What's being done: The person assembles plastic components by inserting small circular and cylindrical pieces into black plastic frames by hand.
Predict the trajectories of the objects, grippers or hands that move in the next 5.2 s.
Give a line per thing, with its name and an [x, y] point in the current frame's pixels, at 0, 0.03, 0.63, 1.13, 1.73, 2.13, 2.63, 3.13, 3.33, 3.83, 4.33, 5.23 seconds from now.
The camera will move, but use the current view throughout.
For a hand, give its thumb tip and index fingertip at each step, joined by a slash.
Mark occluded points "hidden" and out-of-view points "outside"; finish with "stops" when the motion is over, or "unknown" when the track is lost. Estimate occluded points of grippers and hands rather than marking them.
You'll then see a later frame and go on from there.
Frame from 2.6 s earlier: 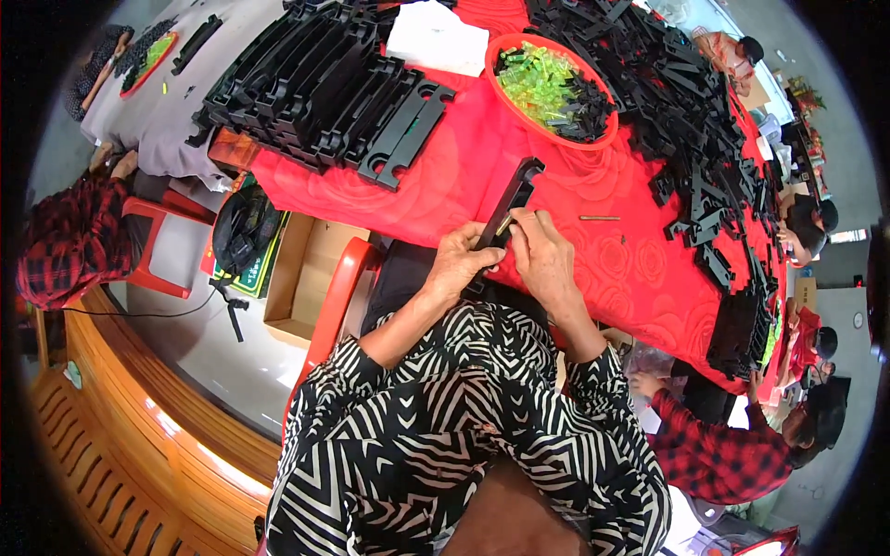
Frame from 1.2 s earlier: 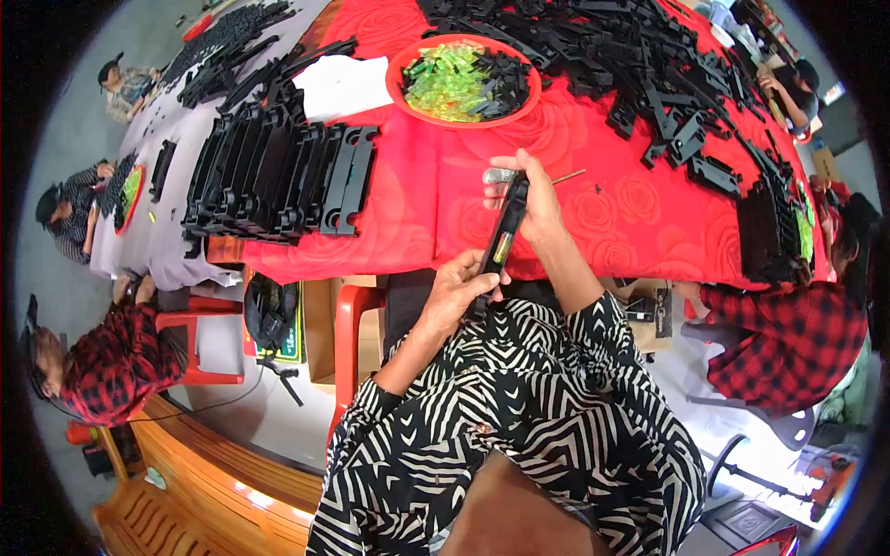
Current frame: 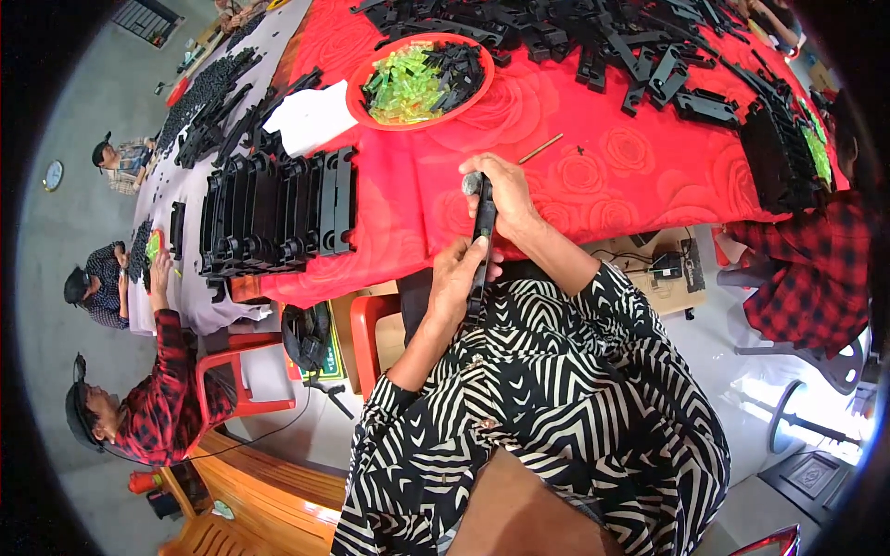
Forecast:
left hand: [482, 237]/[489, 250] [482, 236]/[490, 250] [481, 241]/[491, 255] [480, 244]/[489, 258] [476, 227]/[487, 252] [479, 230]/[485, 249] [480, 234]/[484, 250] [478, 235]/[485, 249] [478, 237]/[484, 252] [478, 236]/[483, 251] [481, 240]/[486, 253] [484, 270]/[490, 256]

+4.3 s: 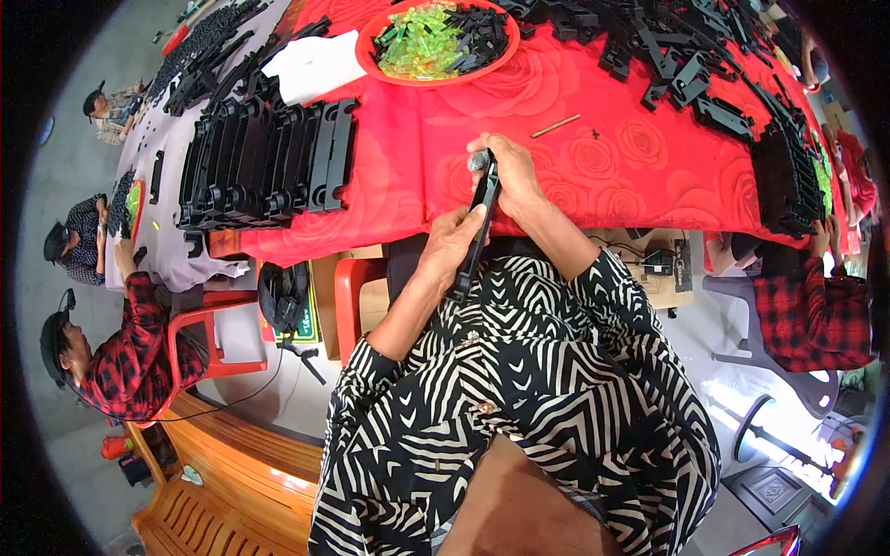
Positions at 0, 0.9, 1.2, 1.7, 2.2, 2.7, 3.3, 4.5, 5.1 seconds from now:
long black plastic frame: [477, 228] [488, 217] [489, 210] [492, 208] [493, 204] [488, 206] [477, 206] [488, 200] [496, 207]
left hand: [483, 210]/[485, 225] [484, 242]/[490, 228] [483, 238]/[488, 225] [485, 233]/[485, 221] [486, 228]/[486, 231] [482, 222]/[481, 226] [478, 215]/[480, 222] [476, 221]/[473, 225] [485, 245]/[494, 219]
right hand: [487, 134]/[471, 147] [499, 132]/[483, 142] [501, 129]/[483, 140] [505, 131]/[488, 140] [508, 134]/[491, 141] [502, 139]/[492, 142] [488, 145]/[476, 151] [511, 127]/[497, 132] [521, 119]/[501, 126]

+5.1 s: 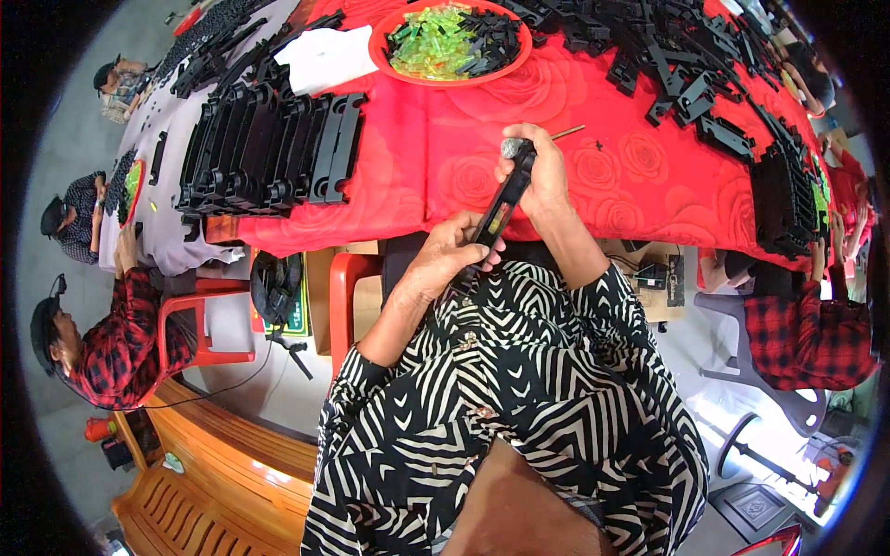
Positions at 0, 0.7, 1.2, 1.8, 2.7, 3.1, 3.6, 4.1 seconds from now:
long black plastic frame: [499, 211] [500, 203] [496, 217] [504, 205] [478, 195] [482, 190] [414, 173] [417, 179]
small black plastic insert: hidden hidden hidden hidden hidden hidden [474, 182] [464, 199]
left hand: [486, 248]/[496, 223] [490, 226]/[489, 226] [491, 236]/[483, 220] [492, 224]/[485, 229] [474, 219]/[475, 231] [478, 217]/[479, 229] [413, 184]/[436, 191] [422, 192]/[434, 199]
right hand: [530, 125]/[510, 132] [526, 135]/[498, 144] [527, 150]/[499, 156] [532, 132]/[513, 135] [471, 72]/[465, 67] [466, 42]/[468, 38] [471, 184]/[463, 178] [463, 204]/[460, 194]

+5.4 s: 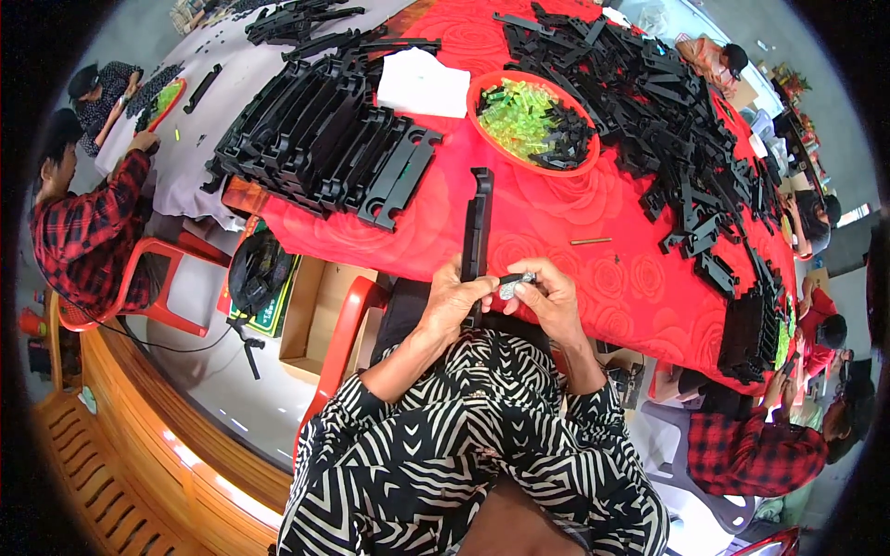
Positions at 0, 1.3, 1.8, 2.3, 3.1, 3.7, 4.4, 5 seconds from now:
long black plastic frame: [476, 247] [505, 253] [502, 257] [501, 260] [502, 266] [502, 260] [499, 267] [505, 274]
small black plastic insert: [513, 279] [513, 252] [509, 253] hidden hidden hidden hidden hidden
left hand: [496, 278]/[487, 272] [495, 286]/[498, 278] [495, 290]/[499, 283] [496, 288]/[499, 284] [497, 283]/[495, 289] [494, 282]/[487, 288] [488, 284]/[475, 290] [498, 287]/[491, 295]
right hand: [516, 285]/[513, 270] [510, 252]/[514, 248] [507, 252]/[511, 250] [510, 254]/[513, 253] [510, 261]/[519, 260] [506, 264]/[517, 260] [501, 273]/[512, 270] [509, 275]/[518, 275]

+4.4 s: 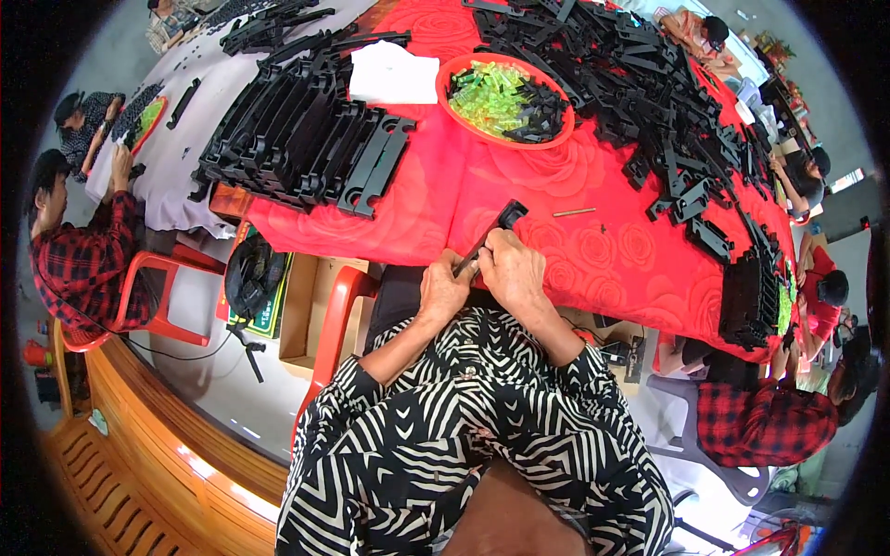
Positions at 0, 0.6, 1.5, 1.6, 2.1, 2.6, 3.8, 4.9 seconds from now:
long black plastic frame: [483, 245] [489, 252] [503, 252] [503, 252] [503, 257] [493, 243] [498, 238] [503, 233]
left hand: [474, 264]/[462, 270] [484, 266]/[478, 274] [487, 270]/[482, 278] [488, 271]/[482, 278] [493, 272]/[492, 278] [482, 263]/[472, 268] [491, 256]/[476, 258] [499, 246]/[482, 255]
right hand: [484, 251]/[495, 246] [492, 252]/[501, 251] [551, 199]/[546, 190] [548, 200]/[540, 191] [539, 204]/[532, 195] [506, 260]/[504, 242] [509, 257]/[507, 240] [509, 246]/[512, 237]

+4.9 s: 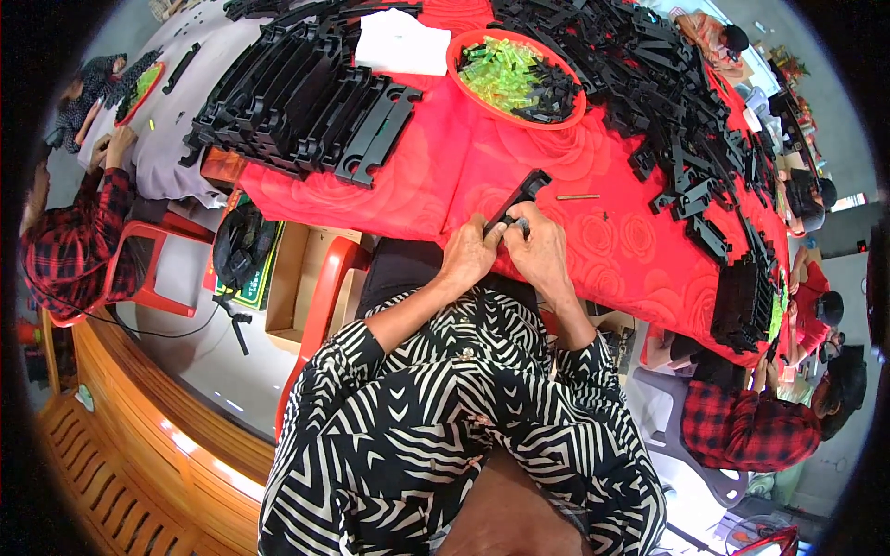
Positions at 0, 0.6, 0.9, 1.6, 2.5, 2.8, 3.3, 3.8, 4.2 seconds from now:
long black plastic frame: [506, 213] [506, 215] [506, 209] [530, 235] [525, 257] [521, 255] [523, 255] [522, 251] [525, 246]
left hand: [500, 226]/[482, 234] [501, 224]/[487, 236] [501, 219]/[489, 239] [520, 245]/[506, 270] [516, 259]/[510, 278] stops
right hand: [512, 226]/[515, 218] [513, 224]/[517, 215] [509, 224]/[512, 208] [573, 192]/[560, 188] [561, 213]/[561, 217] [551, 212]/[554, 215] [554, 208]/[555, 211] [553, 204]/[555, 207] [557, 199]/[557, 202]

